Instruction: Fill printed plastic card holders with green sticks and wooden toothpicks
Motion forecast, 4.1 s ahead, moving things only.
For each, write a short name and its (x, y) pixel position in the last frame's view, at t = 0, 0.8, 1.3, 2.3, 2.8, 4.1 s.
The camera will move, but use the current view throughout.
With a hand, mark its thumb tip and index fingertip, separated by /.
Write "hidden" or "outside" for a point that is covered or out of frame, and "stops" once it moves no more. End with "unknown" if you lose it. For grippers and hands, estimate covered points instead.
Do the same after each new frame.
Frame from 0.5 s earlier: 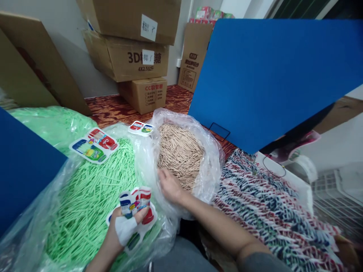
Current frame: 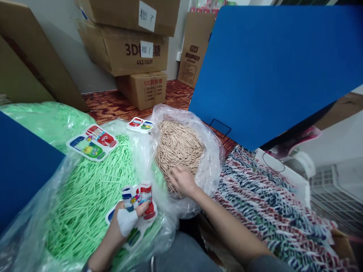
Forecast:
left hand: (150, 206)/(148, 203) (148, 206)/(147, 209) (147, 205)/(145, 208) (146, 208)/(144, 208) (148, 209)/(146, 210) (152, 205)/(150, 207)
right hand: (169, 179)/(167, 174) (175, 178)/(173, 178) (175, 173)/(176, 177) (178, 161)/(179, 160) (184, 187)/(187, 184) (164, 162)/(164, 161)

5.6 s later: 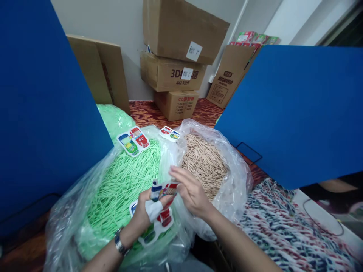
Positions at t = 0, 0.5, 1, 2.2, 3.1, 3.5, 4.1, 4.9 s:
printed soda-can pouch: (164, 191) (157, 204) (146, 212) (167, 217) (154, 201) (150, 197) (147, 186) (141, 183)
bunch of green sticks: hidden hidden hidden hidden (145, 158) (152, 153) (153, 156) (137, 180)
left hand: (171, 196)/(169, 197) (163, 211)/(157, 208) (149, 218)/(140, 231) (160, 230)/(149, 238) (153, 212)/(148, 218) (149, 205)/(137, 215) (144, 196)/(142, 199) (138, 190)/(135, 185)
right hand: (178, 184)/(170, 170) (153, 204)/(160, 199) (145, 217)/(151, 216) (152, 175)/(149, 174) (143, 156)/(145, 158) (148, 147)/(148, 149) (147, 161)/(142, 159) (154, 162)/(151, 162)

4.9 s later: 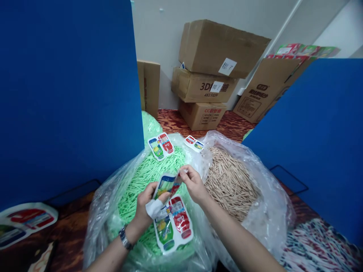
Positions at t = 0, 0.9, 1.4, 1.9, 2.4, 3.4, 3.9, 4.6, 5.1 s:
printed soda-can pouch: (167, 187) (167, 145) (162, 146) stops
printed soda-can pouch: (173, 224) (173, 224) (174, 219) (181, 198) (194, 202) (193, 210) (193, 211) (198, 210) (219, 198)
left hand: (166, 193)/(163, 186) (168, 147)/(165, 145) (164, 150)/(156, 139) (177, 211)/(163, 178) (187, 218)/(182, 218) (192, 222)/(189, 219) (192, 225)/(189, 220) (198, 225)/(194, 220) (213, 201)/(212, 193)
right hand: (184, 168)/(180, 168) (176, 210)/(175, 193) (178, 194)/(179, 195) (181, 193)/(180, 196) (192, 203)/(188, 205) (227, 223)/(225, 218) (212, 223)/(219, 217) (224, 210)/(221, 210) (225, 209)/(220, 213)

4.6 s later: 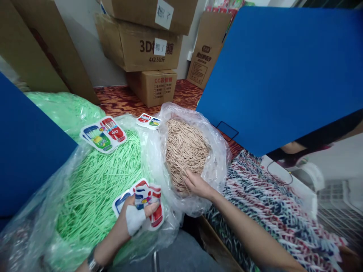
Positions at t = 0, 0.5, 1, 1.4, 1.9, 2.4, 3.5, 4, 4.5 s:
printed soda-can pouch: (147, 197) (158, 179) (159, 181) (157, 188) (153, 189) (151, 185) (147, 218) (147, 213) (143, 213)
bunch of tan sticks: hidden (182, 180) (189, 174) (188, 158) (167, 172) (156, 182) hidden hidden hidden
left hand: (157, 205)/(155, 202) (165, 178)/(165, 170) (167, 180)/(167, 176) (165, 189)/(163, 189) (160, 190)/(155, 199) (157, 188)/(154, 189) (145, 230)/(129, 242) (144, 227)/(129, 239) (144, 223)/(134, 235)
right hand: (183, 177)/(182, 177) (180, 178)/(179, 182) (185, 165)/(183, 167) (188, 150)/(184, 152) (165, 173)/(158, 170) (163, 176)/(152, 166) (136, 176)/(133, 176) (130, 177)/(130, 176) (117, 162)/(117, 164)

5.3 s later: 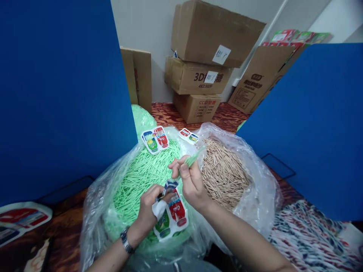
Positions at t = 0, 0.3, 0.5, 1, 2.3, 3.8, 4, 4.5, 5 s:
printed soda-can pouch: (170, 188) (169, 187) (169, 185) (170, 181) hidden (162, 147) stops
printed soda-can pouch: (171, 215) (171, 215) (171, 215) (171, 215) (171, 215) (171, 194) (174, 195) (180, 204) (185, 208)
bunch of green sticks: (192, 159) (181, 167) (172, 178) hidden hidden hidden hidden hidden hidden
left hand: (171, 194)/(166, 201) (169, 192)/(167, 197) (168, 191)/(165, 196) (169, 190)/(164, 175) unknown
right hand: (183, 166)/(178, 167) (173, 174)/(168, 171) (175, 177)/(173, 160) (182, 169)/(179, 170) (173, 207)/(173, 190) (180, 192)/(177, 187) (183, 193)/(178, 192) (194, 192)/(192, 196) (192, 195)/(193, 199)

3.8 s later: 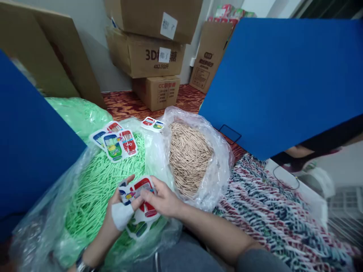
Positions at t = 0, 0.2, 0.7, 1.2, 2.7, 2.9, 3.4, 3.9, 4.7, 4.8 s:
printed soda-can pouch: (138, 194) (142, 194) (149, 201) (154, 203) (170, 215) (169, 214) (169, 216) (163, 210) (160, 203) (159, 202)
left hand: (144, 199)/(134, 179) (148, 201)/(145, 191) (153, 202)/(153, 201) (159, 203)/(157, 205) (175, 222)/(173, 219) (174, 220)/(171, 217) (176, 222)/(171, 222) (170, 215)/(168, 211) (166, 206)/(164, 203) (166, 204)/(164, 201)
right hand: (142, 191)/(141, 186) (145, 191)/(142, 191) (157, 186)/(156, 189) (154, 190)/(158, 192) (189, 195)/(188, 189) (188, 191)/(187, 191) (187, 189)/(186, 188) (187, 180)/(186, 182) (188, 172)/(187, 175) (189, 166)/(188, 169)

